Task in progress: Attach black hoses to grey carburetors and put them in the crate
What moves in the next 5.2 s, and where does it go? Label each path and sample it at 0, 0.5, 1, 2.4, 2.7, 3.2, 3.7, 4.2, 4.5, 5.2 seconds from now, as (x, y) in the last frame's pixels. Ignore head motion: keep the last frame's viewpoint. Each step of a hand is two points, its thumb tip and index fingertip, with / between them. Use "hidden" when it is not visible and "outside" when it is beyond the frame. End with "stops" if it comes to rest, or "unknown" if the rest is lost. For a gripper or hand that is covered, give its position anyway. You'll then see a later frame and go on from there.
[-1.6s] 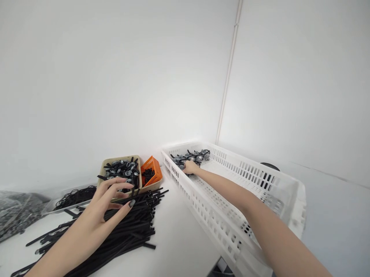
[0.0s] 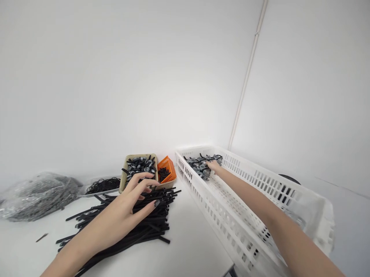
grey carburetor: hidden hidden hidden outside outside outside (134, 270) (141, 255) (136, 208) (98, 195)
metal cap with black rubber elbow: hidden hidden hidden (171, 165) (174, 164) (174, 164) (151, 182) (153, 180) (148, 176) (126, 171)
left hand: (154, 202)/(160, 185) (80, 171)/(97, 183) (35, 183)/(70, 200) unknown

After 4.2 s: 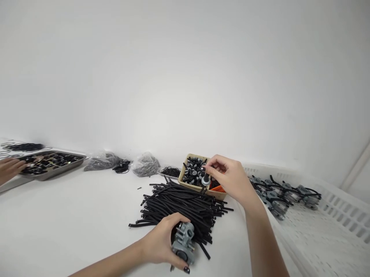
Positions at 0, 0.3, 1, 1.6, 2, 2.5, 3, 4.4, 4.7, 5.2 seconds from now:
grey carburetor: (184, 242) (188, 198) (167, 171) (170, 172) stops
metal cap with black rubber elbow: (206, 178) (202, 173) (186, 161) (187, 160) (188, 160) (187, 160) (188, 157) (186, 161) stops
left hand: outside/(189, 225) (196, 211)/(188, 184) (181, 182)/(179, 151) (180, 179)/(177, 149) (181, 180)/(179, 153) (182, 180)/(178, 152) (181, 180)/(179, 150) (178, 180)/(176, 150) stops
right hand: (204, 165)/(206, 173) (203, 163)/(206, 165) (189, 158)/(194, 156) (185, 159)/(182, 160) (184, 159)/(183, 158) (187, 159)/(182, 162) (181, 164)/(180, 157) (188, 164)/(185, 160) (186, 165)/(181, 157) (180, 167)/(179, 156)

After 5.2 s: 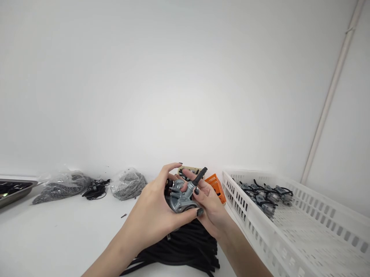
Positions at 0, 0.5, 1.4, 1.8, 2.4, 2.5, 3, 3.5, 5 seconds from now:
grey carburetor: (181, 197) (181, 202) (184, 204) (184, 212) (186, 217) (191, 216) (186, 189) (128, 163) (164, 177)
metal cap with black rubber elbow: (197, 179) (196, 181) (200, 183) (200, 185) (200, 182) (202, 179) (181, 159) (101, 144) (156, 152)
left hand: (190, 204)/(184, 168) (193, 207)/(183, 169) (194, 210)/(186, 170) (197, 214)/(190, 173) (197, 209)/(188, 170) (195, 202)/(192, 173) (178, 174)/(190, 174) (114, 151)/(127, 149) (163, 165)/(167, 167)
right hand: (193, 187)/(186, 173) (195, 186)/(187, 183) (199, 184)/(197, 183) (200, 183)/(197, 187) (197, 191)/(188, 185) (202, 188)/(192, 183) (204, 173)/(200, 169) (187, 205)/(185, 209) (241, 162)/(237, 166)

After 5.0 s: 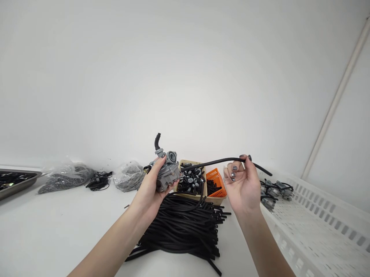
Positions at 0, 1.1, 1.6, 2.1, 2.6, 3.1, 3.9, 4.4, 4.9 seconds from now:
grey carburetor: (166, 170) (169, 172) (170, 172) (168, 171) (169, 171) (171, 171) (168, 169) (169, 169) (179, 177)
metal cap with black rubber elbow: (158, 145) (162, 145) (165, 146) (164, 144) (164, 144) (165, 143) (171, 142) (165, 141) (175, 148)
long black hose: (227, 160) (239, 189) (242, 193) (236, 211) (243, 203) (237, 194) (237, 210) (225, 198) (195, 166)
left hand: (166, 158)/(170, 160) (170, 159)/(170, 160) (174, 161)/(172, 160) (175, 160)/(165, 154) (175, 160)/(170, 157) (174, 159)/(172, 159) (179, 163)/(165, 152) (173, 157)/(172, 157) (173, 159)/(178, 161)
right hand: (246, 156)/(242, 160) (194, 173)/(192, 175) (189, 178)/(190, 183) (188, 177)/(189, 181) (189, 174)/(191, 180) (192, 176)/(193, 182) (188, 182)/(188, 185) (189, 182)/(189, 178) (193, 175)/(201, 169)

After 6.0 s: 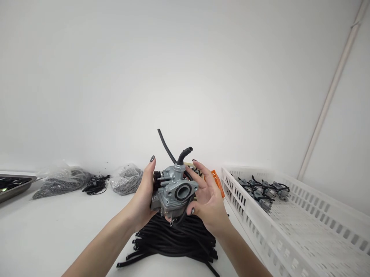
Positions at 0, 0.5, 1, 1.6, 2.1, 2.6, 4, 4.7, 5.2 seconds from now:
grey carburetor: (175, 192) (178, 196) (164, 172) (168, 174) (170, 178) (175, 178) (176, 184) (178, 182) (238, 141)
metal cap with black rubber elbow: (182, 158) (181, 160) (162, 148) (169, 149) (171, 151) (178, 154) (173, 153) (181, 157) (233, 130)
long black hose: (171, 156) (149, 177) (174, 177) (176, 177) (179, 177) (182, 181) (183, 191) (175, 182) (236, 143)
left hand: (158, 158)/(178, 173) (170, 165)/(182, 177) (167, 161)/(163, 161) (169, 162)/(160, 158) (171, 164)/(166, 161) (177, 167)/(170, 163) (171, 166)/(181, 171) (165, 157)/(171, 157) (174, 155)/(176, 154)
right hand: (182, 210)/(192, 164) (188, 206)/(192, 160) (188, 188)/(182, 185) (188, 189)/(183, 187) (193, 183)/(191, 188) (187, 184)/(188, 163) (202, 171)/(193, 166) (174, 202)/(191, 165) (237, 146)/(242, 135)

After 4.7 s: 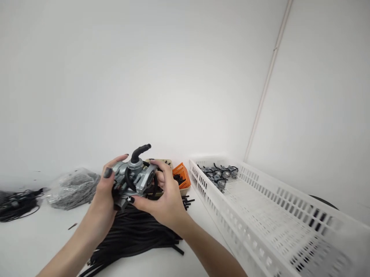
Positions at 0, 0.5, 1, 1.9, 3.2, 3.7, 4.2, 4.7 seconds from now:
grey carburetor: (134, 182) (200, 135) (231, 175) (228, 178) (226, 179) (224, 180) (223, 179) (227, 179)
metal cap with black rubber elbow: (137, 155) (196, 126) hidden hidden hidden hidden hidden hidden
long black hose: (131, 182) (199, 137) hidden hidden hidden hidden hidden hidden
left hand: (114, 158)/(128, 157) (125, 155)/(134, 153) (144, 162)/(147, 159) unknown
right hand: (130, 203)/(149, 163) (200, 140)/(204, 130) (233, 178)/(229, 169) (227, 178)/(228, 171) (221, 179)/(223, 171) (220, 182)/(220, 176) (220, 181)/(224, 170) (224, 177)/(230, 170)

